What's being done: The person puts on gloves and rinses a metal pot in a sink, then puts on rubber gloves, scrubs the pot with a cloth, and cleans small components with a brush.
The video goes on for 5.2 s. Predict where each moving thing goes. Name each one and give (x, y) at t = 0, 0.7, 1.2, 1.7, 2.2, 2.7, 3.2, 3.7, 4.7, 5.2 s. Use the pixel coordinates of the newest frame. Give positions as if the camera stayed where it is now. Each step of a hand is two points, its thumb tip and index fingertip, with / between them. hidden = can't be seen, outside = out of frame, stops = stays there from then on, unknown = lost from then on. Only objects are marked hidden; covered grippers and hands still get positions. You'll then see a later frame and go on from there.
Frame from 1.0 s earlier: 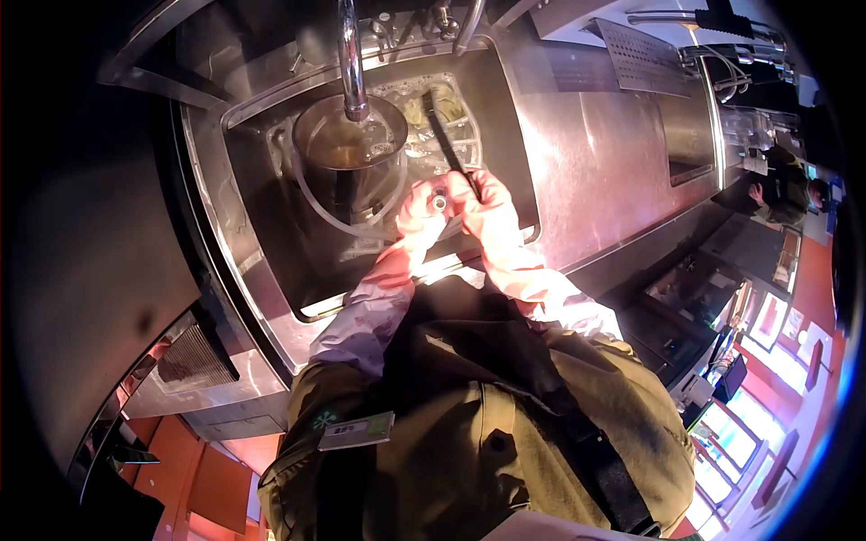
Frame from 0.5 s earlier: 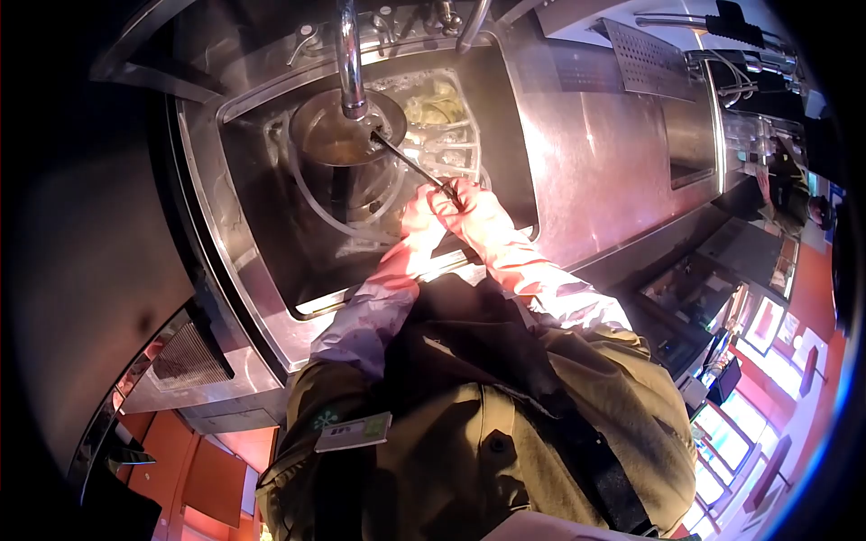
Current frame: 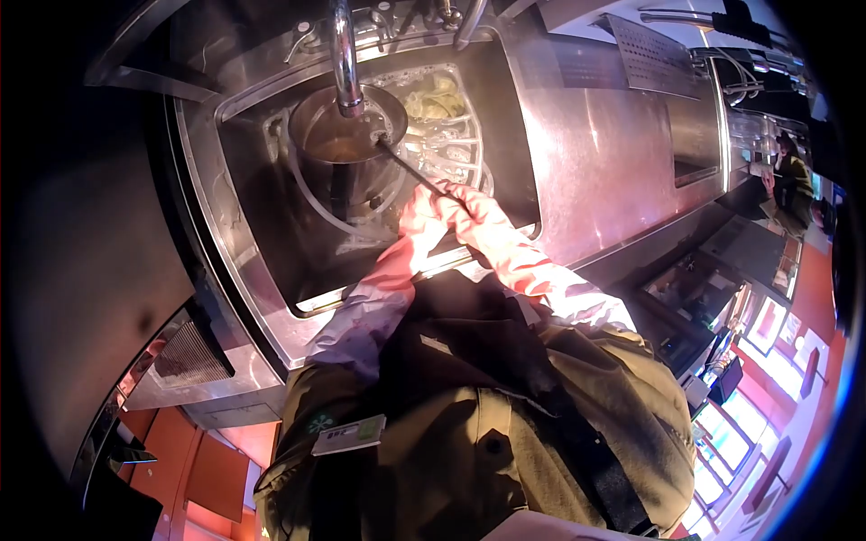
black long-handled brush: (425, 181) (439, 195) (426, 186) (435, 174) (424, 190) (418, 187) (415, 196) (422, 190) (427, 164) (451, 163)
small round metal nozzle parts: hidden (427, 200) (422, 197) (411, 197) (411, 190) (416, 191) hidden hidden (427, 193) (426, 200)
left hand: (437, 195)/(453, 195) (448, 197)/(445, 185) (433, 194)/(438, 188) (425, 196)/(426, 178) (421, 183)/(416, 181) (425, 189)/(426, 180) (425, 194)/(425, 184) (425, 188)/(427, 180) (430, 190)/(431, 183) (445, 199)/(448, 186)
right hand: (448, 201)/(440, 201) (469, 225)/(445, 189) (442, 208)/(436, 188) (431, 163)/(429, 165) (444, 207)/(438, 198) (438, 211)/(428, 192) (438, 225)/(429, 209) (437, 209)/(431, 193) (445, 194)/(441, 167) (467, 213)/(462, 181)

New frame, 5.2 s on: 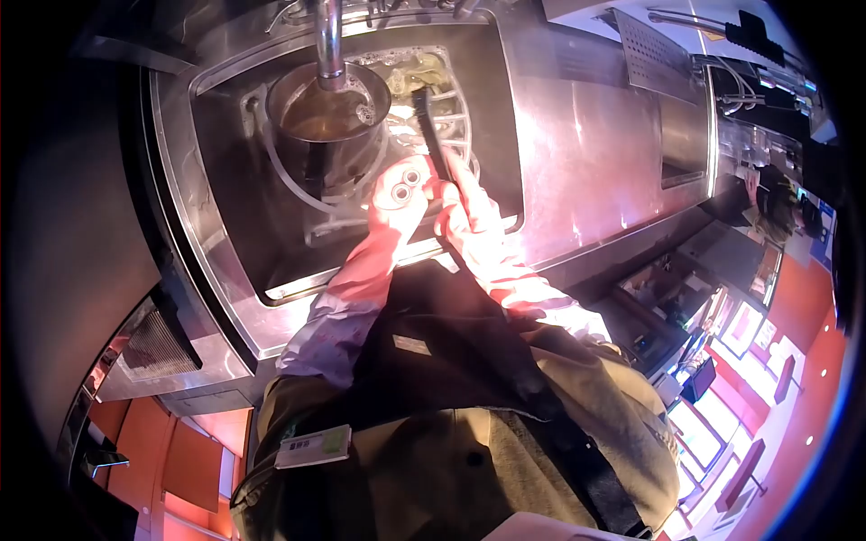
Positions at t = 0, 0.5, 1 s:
black long-handled brush: (434, 146) (415, 168) (416, 176)

